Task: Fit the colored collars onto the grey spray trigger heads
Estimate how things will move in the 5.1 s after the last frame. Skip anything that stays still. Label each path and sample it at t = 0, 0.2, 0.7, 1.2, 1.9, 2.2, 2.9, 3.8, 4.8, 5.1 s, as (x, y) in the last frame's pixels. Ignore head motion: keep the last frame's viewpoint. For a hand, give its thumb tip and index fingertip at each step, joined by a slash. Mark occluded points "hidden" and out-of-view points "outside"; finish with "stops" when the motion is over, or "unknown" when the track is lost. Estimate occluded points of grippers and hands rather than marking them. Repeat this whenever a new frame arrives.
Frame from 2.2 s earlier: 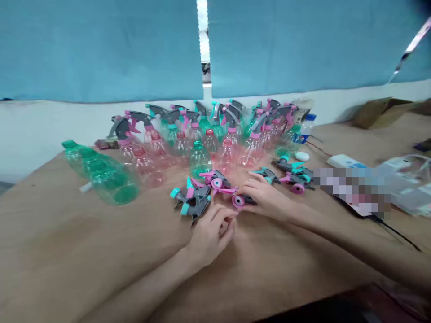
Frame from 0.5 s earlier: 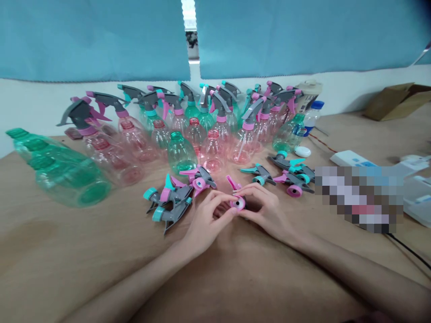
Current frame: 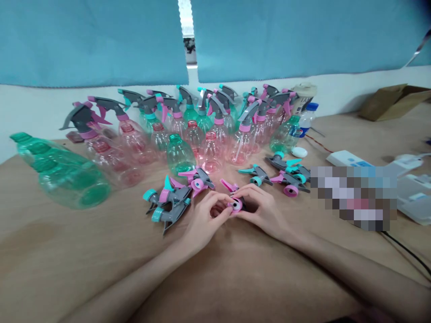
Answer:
small white ring gasket: (236, 205) (236, 206) (236, 207) (233, 210) (230, 209) (226, 204) (231, 208) (235, 210) stops
left hand: (232, 207)/(235, 206) (233, 208)/(234, 207) (233, 209)/(234, 211) (230, 209)/(231, 213) (232, 209)/(229, 211) (228, 204)/(229, 204) (229, 209)/(235, 205) (232, 215)/(232, 210) (237, 225)/(241, 219) (237, 226)/(241, 221)
right hand: (233, 212)/(233, 201) (232, 213)/(233, 200) (233, 214)/(233, 202) (232, 215)/(232, 203) (232, 216)/(233, 204) (233, 214)/(234, 201) (233, 220)/(232, 204) stops

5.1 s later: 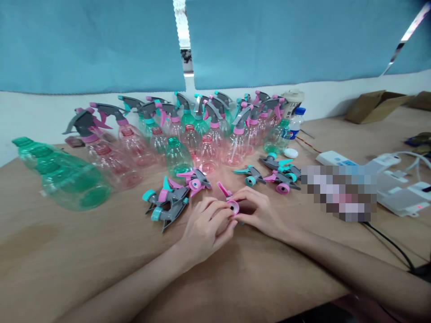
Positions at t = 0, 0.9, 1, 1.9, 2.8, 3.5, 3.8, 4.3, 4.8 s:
grey spray head with pink collar: (235, 205) (236, 206) (235, 204) (285, 158) hidden hidden hidden (268, 178) (268, 178)
grey spray head with pink collar: (197, 182) (197, 182) (197, 182) (197, 182) (197, 182) (194, 185) (215, 179) (231, 201) (230, 205)
small white ring gasket: (232, 207) hidden hidden (288, 157) hidden hidden hidden hidden hidden
small white ring gasket: (195, 185) (195, 185) (195, 185) (195, 185) (195, 185) (193, 186) (212, 179) (227, 202) (227, 207)
left hand: (232, 222)/(237, 217) (239, 231)/(241, 218) (237, 227)/(240, 217) (215, 200)/(217, 203) (215, 213)/(216, 217) (201, 222)/(205, 226) (203, 223)/(206, 226) (216, 217)/(218, 209) (221, 226)/(226, 206)
right hand: (232, 217)/(230, 205) (230, 217)/(229, 207) (230, 216)/(230, 206) (282, 161)/(279, 159) (234, 196)/(232, 181) (198, 191)/(190, 187) (216, 189)/(211, 181) (227, 211)/(224, 200) (227, 212)/(224, 203)

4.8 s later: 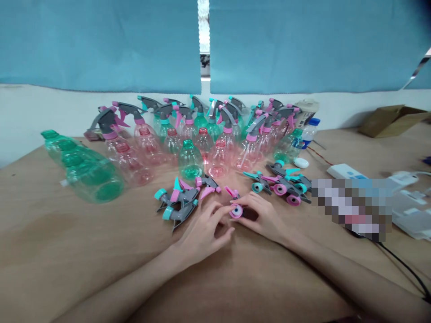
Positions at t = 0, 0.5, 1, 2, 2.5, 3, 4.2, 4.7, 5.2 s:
left hand: (230, 230)/(236, 211) (228, 226)/(237, 213) (229, 223)/(237, 210) (225, 224)/(236, 206) (226, 224)/(237, 211) (225, 219)/(234, 213) (231, 226)/(236, 209) (233, 222)/(237, 212) (230, 217)/(233, 213)

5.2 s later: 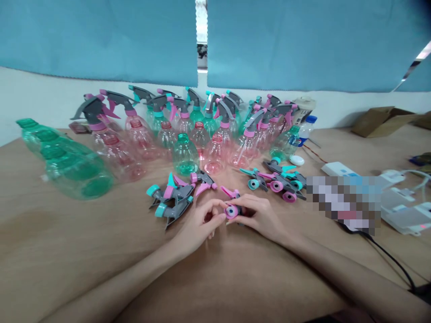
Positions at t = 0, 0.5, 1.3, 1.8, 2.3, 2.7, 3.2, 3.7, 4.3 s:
grey spray head with pink collar: (235, 209) (233, 212) (233, 213) (235, 211) (233, 214) (234, 215) (234, 218) stops
small white ring gasket: (231, 212) (227, 212) (220, 212) (225, 212) (223, 209) (224, 216) stops
left hand: (226, 214)/(229, 211) (229, 219)/(222, 222) (220, 215)/(219, 216) (223, 216)/(227, 216) (223, 213)/(226, 213) (226, 218)/(228, 214) (223, 216)/(227, 210) (223, 216)/(228, 212) (225, 216)/(227, 214)
right hand: (230, 222)/(225, 206) (228, 227)/(223, 212) (229, 226)/(224, 210) (231, 224)/(227, 209) (230, 228)/(225, 210) (230, 227)/(225, 210) (230, 233)/(224, 213) stops

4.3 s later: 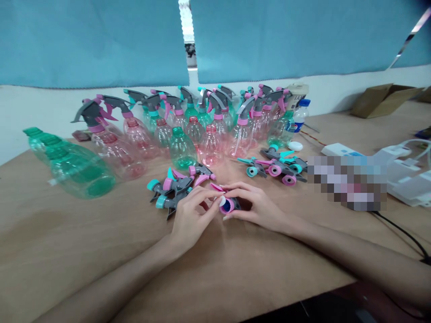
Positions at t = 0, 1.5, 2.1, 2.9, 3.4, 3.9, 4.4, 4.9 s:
grey spray head with pink collar: (230, 204) (231, 201) (237, 199) (236, 198) (235, 198) (235, 201) (235, 202) (241, 196)
small white ring gasket: (222, 201) (229, 206) (233, 205) (232, 205) (231, 205) (231, 204) (230, 203) (232, 193)
left hand: (222, 200)/(224, 199) (224, 210)/(230, 211) (232, 226)/(236, 213) (234, 226)/(235, 214) (231, 214)/(231, 202) (232, 217)/(233, 204) (231, 217)/(235, 204) (226, 216)/(231, 202)
right hand: (227, 219)/(220, 200) (227, 220)/(222, 201) (230, 219)/(226, 202) (231, 217)/(225, 201) (230, 215)/(224, 201) (229, 215)/(224, 200) (229, 214)/(224, 199) (231, 203)/(228, 191)

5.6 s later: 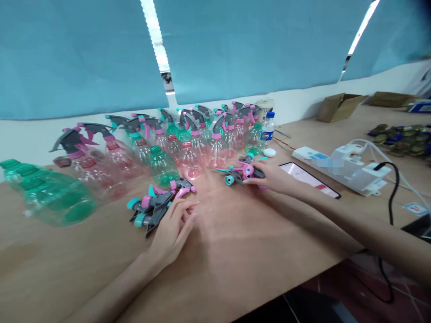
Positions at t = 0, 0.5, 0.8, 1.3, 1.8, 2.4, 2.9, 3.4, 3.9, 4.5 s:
grey spray head with pink collar: (250, 171) (250, 180) (246, 180) (239, 192) (239, 192) hidden hidden hidden hidden hidden
grey spray head with pink collar: (184, 187) (184, 187) (184, 187) (184, 187) (184, 187) (184, 187) (181, 191) (182, 193) (192, 198) (202, 214)
left hand: (192, 213)/(198, 207) (194, 215)/(197, 208) (191, 219)/(196, 213) (162, 220)/(166, 214) (167, 223)/(172, 216) (162, 212)/(156, 197) (163, 215)/(158, 204) (167, 218)/(157, 205) (162, 215)/(152, 204) (190, 246)/(192, 232)
right hand: (247, 179)/(247, 170) (242, 196)/(241, 176) (240, 196)/(243, 176) (233, 170)/(237, 161) (230, 184)/(231, 175) (207, 192)/(213, 187) (179, 191)/(175, 188) (181, 191)/(176, 190) (189, 193)/(187, 186) (196, 211)/(209, 203)

